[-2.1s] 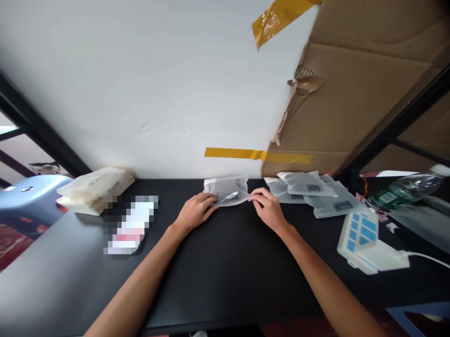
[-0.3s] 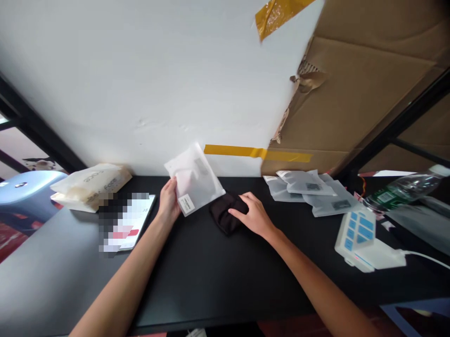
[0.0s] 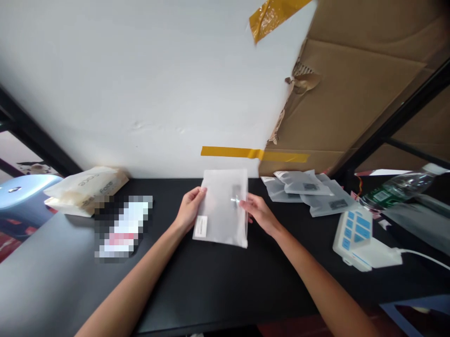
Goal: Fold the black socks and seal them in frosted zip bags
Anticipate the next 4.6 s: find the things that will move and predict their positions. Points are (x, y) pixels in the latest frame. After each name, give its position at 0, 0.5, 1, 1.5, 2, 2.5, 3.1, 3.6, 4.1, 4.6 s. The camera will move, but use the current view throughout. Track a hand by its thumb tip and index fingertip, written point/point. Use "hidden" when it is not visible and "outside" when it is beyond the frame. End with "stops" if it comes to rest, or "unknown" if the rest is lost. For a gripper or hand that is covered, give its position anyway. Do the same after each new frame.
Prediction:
frosted zip bag: (223, 207) (307, 177) (308, 183) stops
black fabric sock: (228, 219) (234, 228) (228, 215) (216, 202) (227, 209) (219, 205) (220, 216) (227, 226) (227, 224) (222, 230)
left hand: (207, 190)/(205, 198) (241, 247)/(244, 220) (230, 217)/(232, 205) (200, 192)/(203, 195) (223, 214)/(224, 199) (199, 196)/(199, 186) (217, 248)/(214, 248) (216, 226)/(217, 226) (219, 225)/(229, 212) (219, 206)/(220, 192)
right hand: (238, 202)/(234, 202) (320, 177)/(325, 187) (310, 182)/(314, 183) (231, 215)/(228, 205) (235, 212)/(234, 199) (240, 209)/(241, 199) (249, 199)/(244, 194) (257, 233)/(260, 235) (234, 231)/(237, 234) (230, 228)/(225, 219)

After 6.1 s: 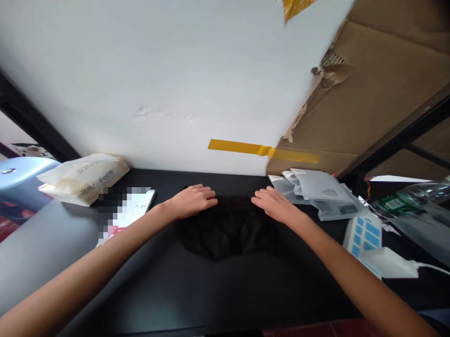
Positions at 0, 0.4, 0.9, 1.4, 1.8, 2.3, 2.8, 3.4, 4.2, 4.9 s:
frosted zip bag: (316, 184) (316, 184) (316, 184) (316, 184) (316, 184) (316, 184) (316, 184) (317, 182) (210, 204) (206, 204)
black fabric sock: (226, 226) (226, 227) (229, 208) (216, 208) (239, 205) (225, 201) (244, 198) (237, 200) (252, 205) (245, 210)
left hand: (206, 201)/(209, 206) (215, 260)/(219, 245) (211, 201)/(209, 195) (204, 209)/(193, 209) (225, 200)/(212, 209) (210, 197)/(202, 200) (250, 212)/(250, 195) (234, 214)/(240, 199) (244, 224)/(254, 202) (227, 199)/(223, 206)
right hand: (268, 201)/(258, 205) (278, 253)/(268, 246) (257, 194)/(251, 191) (205, 227)/(216, 194) (208, 219)/(210, 204) (230, 217)/(238, 192) (234, 215)/(232, 193) (314, 190)/(306, 177) (247, 194)/(241, 191) (242, 207)/(237, 199)

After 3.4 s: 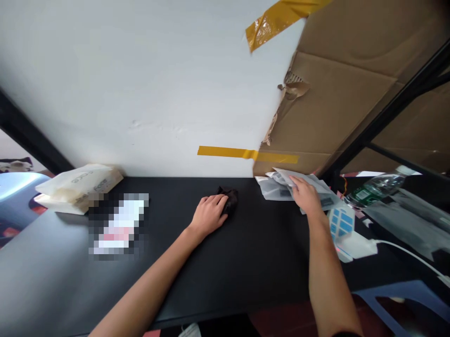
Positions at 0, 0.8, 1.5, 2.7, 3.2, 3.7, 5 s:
frosted zip bag: (299, 181) (201, 204) (198, 205) (229, 199) (237, 196) (231, 202) (218, 193)
black fabric sock: (226, 200) (238, 203) (231, 207) (231, 202) (238, 197) (232, 202) (218, 194)
left hand: (224, 213)/(229, 199) (231, 220)/(239, 200) (216, 199)/(213, 205) (240, 229)/(243, 225) (231, 225)/(245, 208) (235, 225)/(249, 219) (226, 213)/(232, 210)
right hand: (294, 187)/(288, 176) (233, 193)/(227, 190) (229, 205)/(225, 199) (231, 193)/(225, 198) (254, 181)/(244, 181) (235, 188)/(231, 197) (234, 214)/(228, 212)

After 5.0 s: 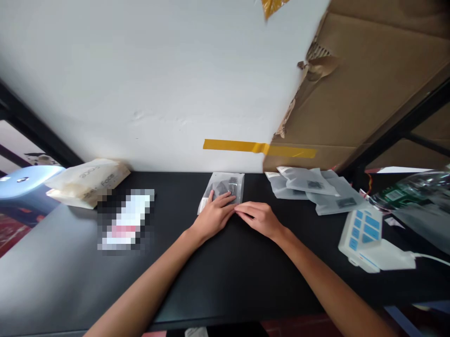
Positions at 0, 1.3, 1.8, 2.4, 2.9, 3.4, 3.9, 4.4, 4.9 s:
frosted zip bag: (224, 191) (257, 174) (323, 178) stops
black fabric sock: (224, 192) (257, 176) (323, 180) hidden hidden hidden hidden hidden hidden
frosted zip bag: (305, 181) (305, 181) (305, 181) (263, 188) (234, 190) (231, 188) (219, 188) (231, 184) (229, 185)
black fabric sock: hidden hidden hidden (261, 190) (232, 192) (230, 189) (218, 190) (229, 187) (228, 187)
left hand: (233, 211)/(240, 208) (221, 194)/(219, 185) (221, 189)/(220, 194) (237, 206)/(233, 183) (214, 198)/(222, 193) (215, 200)/(223, 194) (227, 206)/(231, 204) (214, 199)/(214, 189) (227, 201)/(225, 207)
right hand: (242, 214)/(235, 212) (282, 183)/(270, 173) (313, 186)/(313, 173) (266, 193)/(261, 192) (264, 195)/(256, 196) (258, 199)/(251, 197) (243, 205)/(236, 203) (261, 190)/(255, 192) (247, 207)/(238, 209)

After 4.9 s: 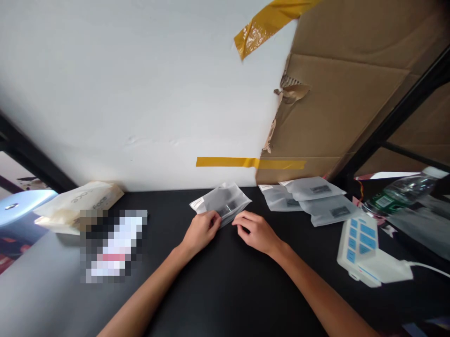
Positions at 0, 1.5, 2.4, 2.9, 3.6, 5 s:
frosted zip bag: (221, 203) (209, 228) (318, 187) stops
black fabric sock: (221, 204) (240, 230) (235, 222) (219, 215) (224, 220) (223, 246)
left hand: (221, 219)/(219, 226) (201, 205)/(205, 210) (233, 237)/(234, 224) (198, 211)/(198, 208) (199, 209)/(197, 195) (199, 208)/(203, 202)
right hand: (241, 225)/(232, 227) (244, 206)/(238, 201) (337, 184)/(354, 188) (238, 226)/(236, 217) (251, 226)/(250, 221) (255, 209)/(248, 205)

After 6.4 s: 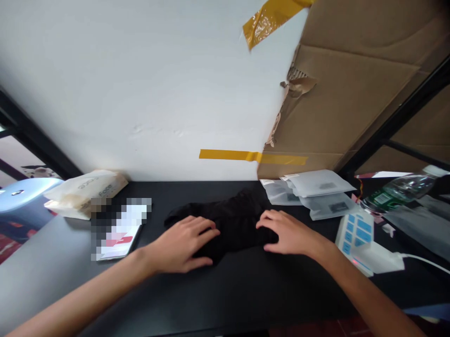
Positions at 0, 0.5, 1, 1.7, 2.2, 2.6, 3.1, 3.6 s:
black fabric sock: (229, 223) (226, 214) (213, 211) (211, 214) (228, 209) (218, 207) (230, 209) (226, 210)
left hand: (210, 255)/(220, 235) (199, 208)/(200, 209) (221, 223)/(223, 207) (196, 213)/(187, 206) (213, 203)/(205, 207) (204, 206)/(199, 206) (238, 221)/(240, 204) (219, 223)/(230, 203)
right hand: (265, 238)/(257, 227) (254, 197)/(251, 200) (225, 217)/(221, 206) (214, 234)/(215, 204) (201, 237)/(202, 211) (209, 236)/(211, 213) (224, 224)/(218, 203) (311, 195)/(301, 185)

